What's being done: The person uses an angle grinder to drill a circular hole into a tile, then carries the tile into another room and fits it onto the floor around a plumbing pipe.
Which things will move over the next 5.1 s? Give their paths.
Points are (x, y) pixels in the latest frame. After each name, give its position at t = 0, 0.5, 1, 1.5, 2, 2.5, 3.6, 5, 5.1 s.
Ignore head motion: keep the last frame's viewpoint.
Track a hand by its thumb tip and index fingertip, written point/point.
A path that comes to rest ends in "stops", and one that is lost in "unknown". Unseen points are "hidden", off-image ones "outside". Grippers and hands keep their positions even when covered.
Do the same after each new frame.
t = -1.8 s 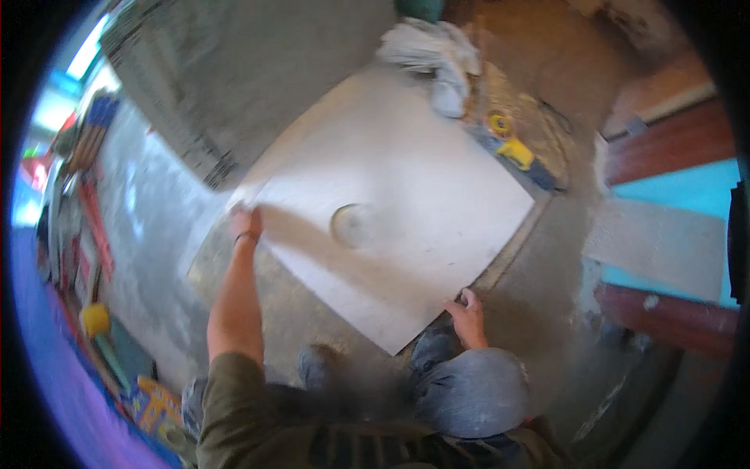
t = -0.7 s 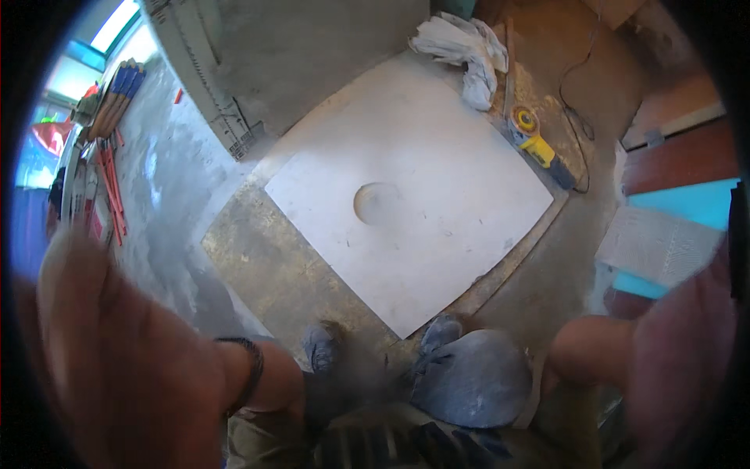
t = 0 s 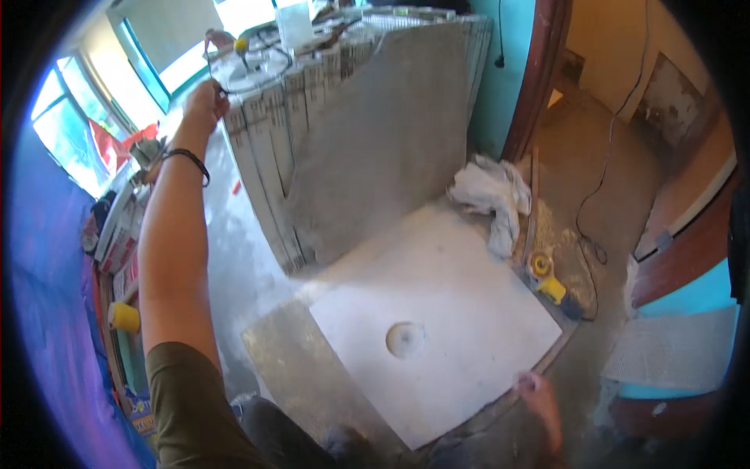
white tile with circular hole: (437, 319) (437, 319) (423, 322) (441, 330) (441, 306) (500, 303) (568, 389) (616, 99) (597, 95)
left hand: (215, 81)/(216, 84) (288, 280)/(296, 280) (416, 438)/(402, 439) (345, 438)/(356, 447) (298, 401)/(316, 417) (343, 315)/(340, 328) (152, 384)/(182, 381) (591, 85)/(586, 86) (577, 79)/(574, 82)
right hand: (512, 388)/(518, 376) (524, 343)/(536, 330) (542, 329)/(556, 319) (588, 304)/(583, 307) (408, 376)/(418, 396) (537, 247)/(552, 265) (709, 289)/(698, 318) (647, 86)/(651, 95) (633, 87)/(638, 96)

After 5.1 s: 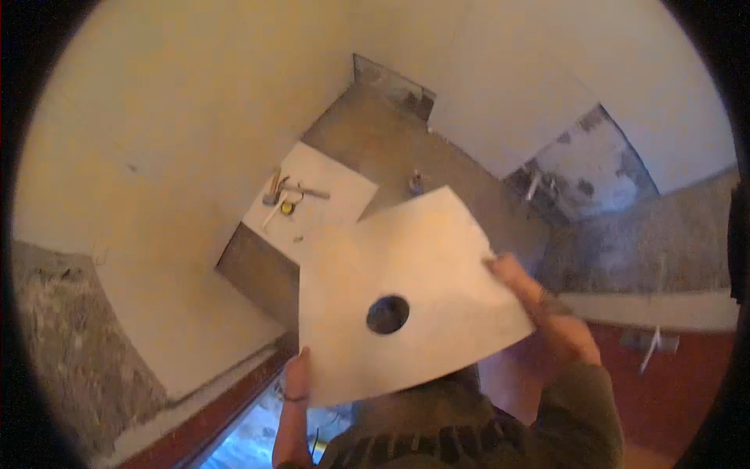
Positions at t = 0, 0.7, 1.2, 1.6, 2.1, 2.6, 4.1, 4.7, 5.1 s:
white tile with circular hole: (401, 293) (396, 173) (385, 174) (380, 169) (381, 161) (380, 162) (382, 158) (378, 157) (376, 158)
braided metal water hose: hidden (411, 113) (411, 113) (411, 113) (411, 113) (411, 113) (415, 113) (419, 131) (415, 130)
left hand: (320, 360)/(318, 359) (344, 216)/(354, 221) (358, 211)/(361, 215) (356, 203)/(359, 204) (358, 195)/(362, 195) stops
right hand: (491, 264)/(502, 267) (440, 144)/(448, 148) (420, 139)/(424, 141) (415, 137)/(417, 140) (415, 127)/(419, 131) (415, 125)/(419, 128) (414, 120)/(412, 115) (417, 135)/(416, 131) (436, 151)/(434, 154)

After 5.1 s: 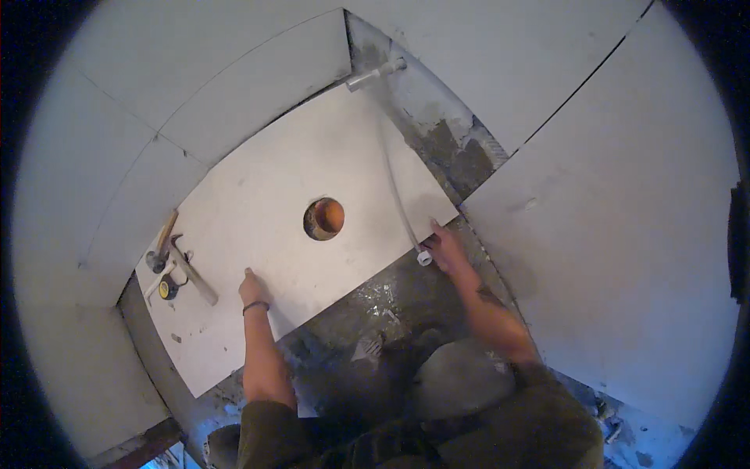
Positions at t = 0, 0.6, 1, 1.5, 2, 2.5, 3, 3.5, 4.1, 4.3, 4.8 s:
white tile with circular hole: (319, 195) (320, 196) (310, 195) (320, 183) (312, 190) (312, 183) (311, 169) (291, 182) stops
left hand: (249, 265)/(264, 276) (242, 276)/(254, 284) (237, 275)/(249, 285) (258, 274)/(259, 277) (254, 270)/(260, 281) (275, 299)/(272, 287) (280, 297)/(270, 300) (288, 294)/(277, 292) outside unknown
right hand: (437, 223)/(432, 224) (427, 217)/(425, 211) (423, 212)/(420, 206) (436, 202)/(435, 198) (434, 201)/(432, 198) (440, 205)/(437, 203) (445, 209)/(442, 208) (474, 247)/(469, 254) (611, 326)/(600, 328) (589, 273)/(581, 277) (559, 318)/(558, 326)

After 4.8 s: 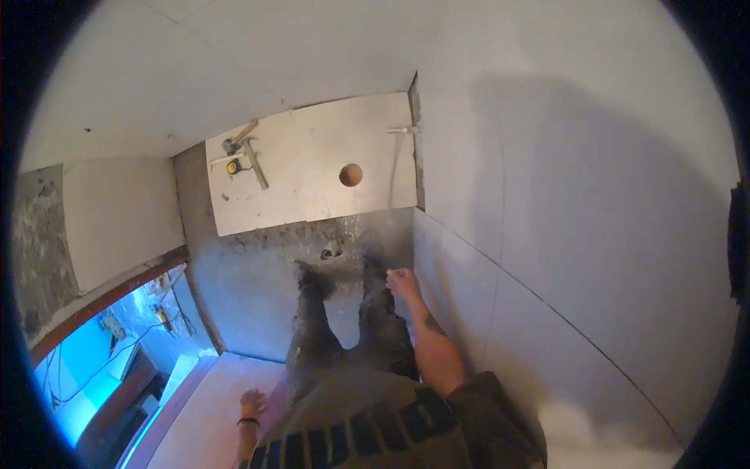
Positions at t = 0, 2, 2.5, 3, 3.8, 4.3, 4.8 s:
left hand: (253, 390)/(260, 390) (303, 377)/(304, 375) (311, 407)/(309, 404) (293, 399)/(288, 392) (276, 255)/(275, 250) (322, 215)/(330, 218) (326, 215)/(330, 217)
right hand: (389, 271)/(390, 275) (107, 216)/(114, 190) (388, 308)/(399, 301) (364, 265)/(374, 262) (398, 254)/(406, 253) (305, 168)/(302, 160) (297, 174)/(295, 166)

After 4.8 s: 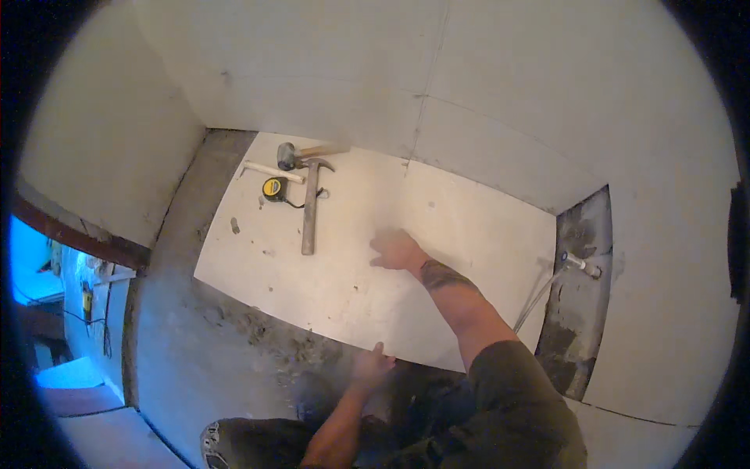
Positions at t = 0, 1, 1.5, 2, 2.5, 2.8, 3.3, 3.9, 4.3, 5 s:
white tile with circular hole: (469, 252) (477, 253) (478, 248) (474, 245) (471, 255) (479, 252) (484, 274) (484, 280) (489, 262) (473, 269)
left hand: (383, 347)/(383, 350) (379, 366)/(370, 366) (382, 360)/(382, 367) (386, 365)/(380, 375) (386, 366)/(382, 372) (386, 361)/(376, 358) (369, 325)/(375, 338) (362, 321)/(368, 327) (375, 325)/(370, 330) (385, 333)/(399, 345)
right hand: (374, 262)/(375, 247) (418, 218)/(427, 196) (398, 189)/(409, 170) (398, 186)/(411, 165) (387, 255)/(391, 230) (376, 314)/(369, 289) (458, 368)/(454, 368) (506, 372)/(498, 372) (500, 374)/(497, 375) (526, 382)/(519, 384)

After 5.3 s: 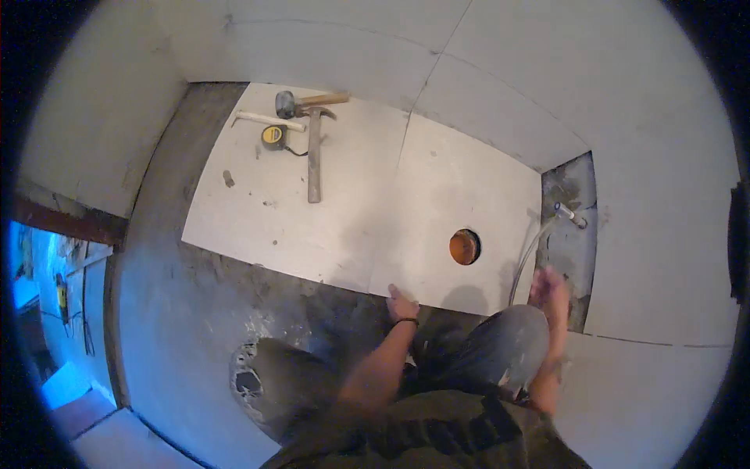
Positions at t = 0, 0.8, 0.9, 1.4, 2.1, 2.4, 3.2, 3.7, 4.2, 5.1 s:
white tile with circular hole: (466, 216) (447, 208) (446, 206) (457, 222) (446, 214) (441, 214) (449, 212) (445, 212) (441, 212) (448, 213)
left hand: (397, 282)/(401, 293) (353, 272)/(371, 282) (345, 271)/(363, 281) (349, 287)/(355, 302) (347, 303)/(354, 315) (355, 312)/(348, 312) (352, 297)/(364, 301) (352, 297)/(363, 299) (361, 312)/(340, 308) (357, 279)/(372, 283)
right hand: (550, 269)/(543, 273) (511, 289)/(514, 287) (507, 260)/(508, 261) (500, 171)/(501, 172) (515, 183)/(515, 182) (519, 183)/(522, 183) (523, 178)/(527, 177) (519, 179)/(525, 181) (515, 174)/(520, 174) (499, 191)/(497, 184)

